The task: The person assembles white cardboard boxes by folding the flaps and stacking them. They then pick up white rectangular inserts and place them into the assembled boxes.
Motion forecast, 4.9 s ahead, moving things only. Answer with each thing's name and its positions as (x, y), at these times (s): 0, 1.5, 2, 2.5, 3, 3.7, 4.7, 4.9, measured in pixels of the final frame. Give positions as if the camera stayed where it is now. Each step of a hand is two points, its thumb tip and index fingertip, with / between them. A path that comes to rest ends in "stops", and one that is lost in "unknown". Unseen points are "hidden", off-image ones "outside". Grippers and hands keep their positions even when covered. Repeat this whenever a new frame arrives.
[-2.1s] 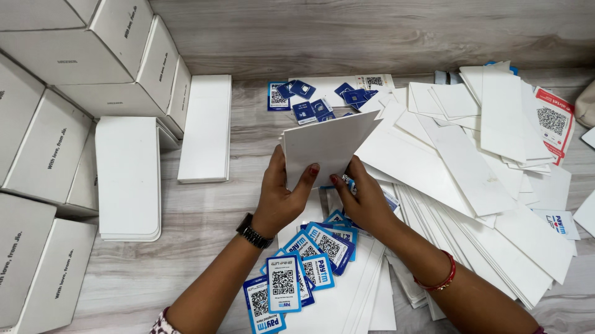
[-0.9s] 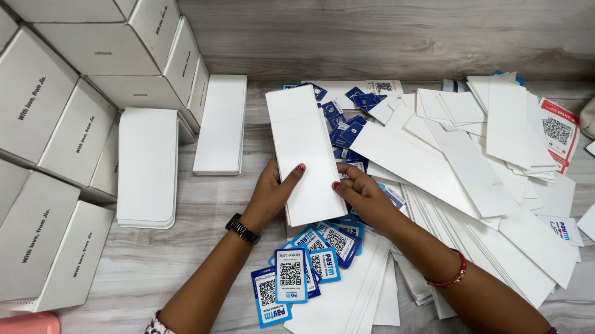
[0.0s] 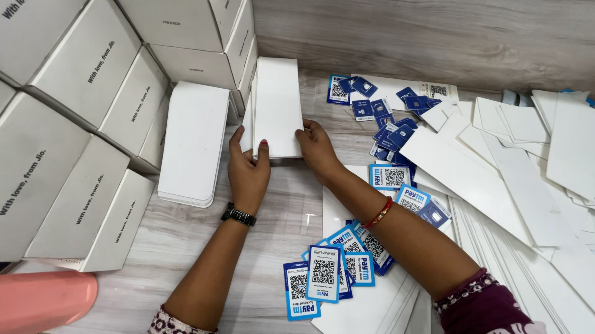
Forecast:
pile of blue Paytm QR cards: (339, 264) (339, 264) (339, 264) (339, 264) (339, 264) (340, 264) (437, 216) (443, 223)
left hand: (266, 144)/(243, 127) (288, 157)/(265, 129) (287, 156)/(266, 130) (289, 155)/(271, 127) (290, 154)/(270, 127) (312, 168)/(314, 136) (413, 190)/(418, 171) (414, 219)/(415, 205)
right hand: (297, 131)/(298, 124) (293, 121)/(291, 108) (300, 100)/(300, 103) (295, 99)/(300, 99) (299, 100)/(300, 100) (319, 246)/(320, 199) (457, 209)/(474, 158) (469, 220)/(485, 169)

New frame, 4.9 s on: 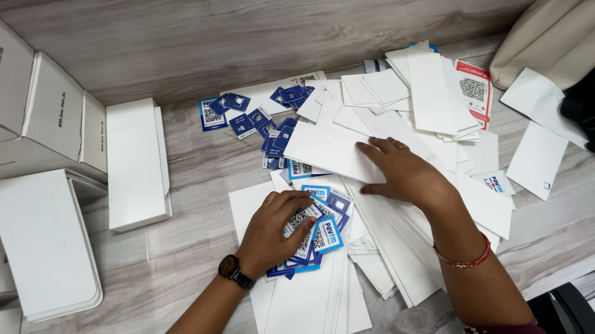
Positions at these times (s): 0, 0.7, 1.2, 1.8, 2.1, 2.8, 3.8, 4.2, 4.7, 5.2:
stack of white rectangular inserts: (351, 158) (295, 200) (283, 202) (281, 199) (282, 202) (282, 199) (260, 138) (204, 140) (216, 132) (169, 133)
glossy greyish-white insert: (402, 135) (402, 135) (391, 143) (360, 160) (331, 186) (321, 164) hidden hidden hidden hidden
pile of blue Paytm QR cards: (310, 230) (283, 255) stops
left hand: (312, 219)/(310, 205) (276, 193)/(280, 182) (260, 188)/(264, 176) (259, 186)/(263, 176) (261, 186)/(262, 176) (269, 188)/(264, 176) (250, 178)/(238, 146) (204, 167)/(189, 145) (212, 170)/(207, 157) (171, 147)/(177, 146)
right hand: (365, 195)/(360, 144) (335, 201)/(332, 162) (376, 178)/(371, 147) (358, 205)/(350, 152) (343, 199)/(348, 138) (328, 179)/(342, 157) (287, 167)/(283, 140) (228, 162)/(226, 145) (233, 170)/(231, 146) (224, 184)/(221, 180)

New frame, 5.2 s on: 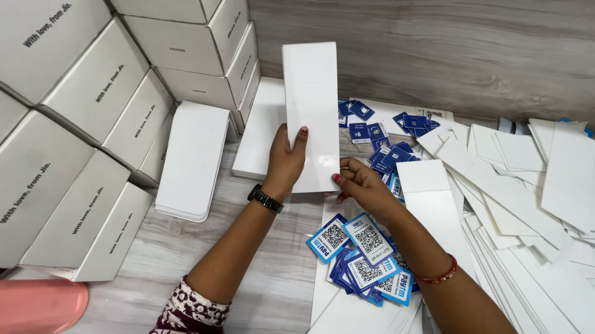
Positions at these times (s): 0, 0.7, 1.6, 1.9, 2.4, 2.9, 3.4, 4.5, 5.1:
stack of white rectangular inserts: (311, 117) (290, 143) (273, 125) (274, 124) (273, 125) (277, 132) stops
creased white rectangular insert: (435, 218) (435, 218) (435, 218) (435, 218) (435, 218) (435, 218) (429, 217) (393, 227) (394, 219)
long white cardboard insert: (497, 190) (497, 190) (497, 190) (497, 190) (497, 190) (497, 190) (497, 190) (497, 190) (473, 192)
left hand: (307, 129)/(307, 130) (279, 143)/(264, 156) (289, 163)/(273, 130) (287, 162)/(272, 130) (287, 160)/(271, 129) (364, 188)/(354, 147) (374, 212)/(381, 188) (374, 203)/(376, 197) (372, 203)/(372, 189)
right hand: (333, 176)/(328, 172) (317, 179)/(319, 156) (292, 180)/(295, 141) (290, 180)/(296, 139) (294, 183)/(294, 151) (402, 319)/(381, 224) (388, 247)/(400, 201) (404, 236)/(409, 194) (458, 215)/(497, 193)

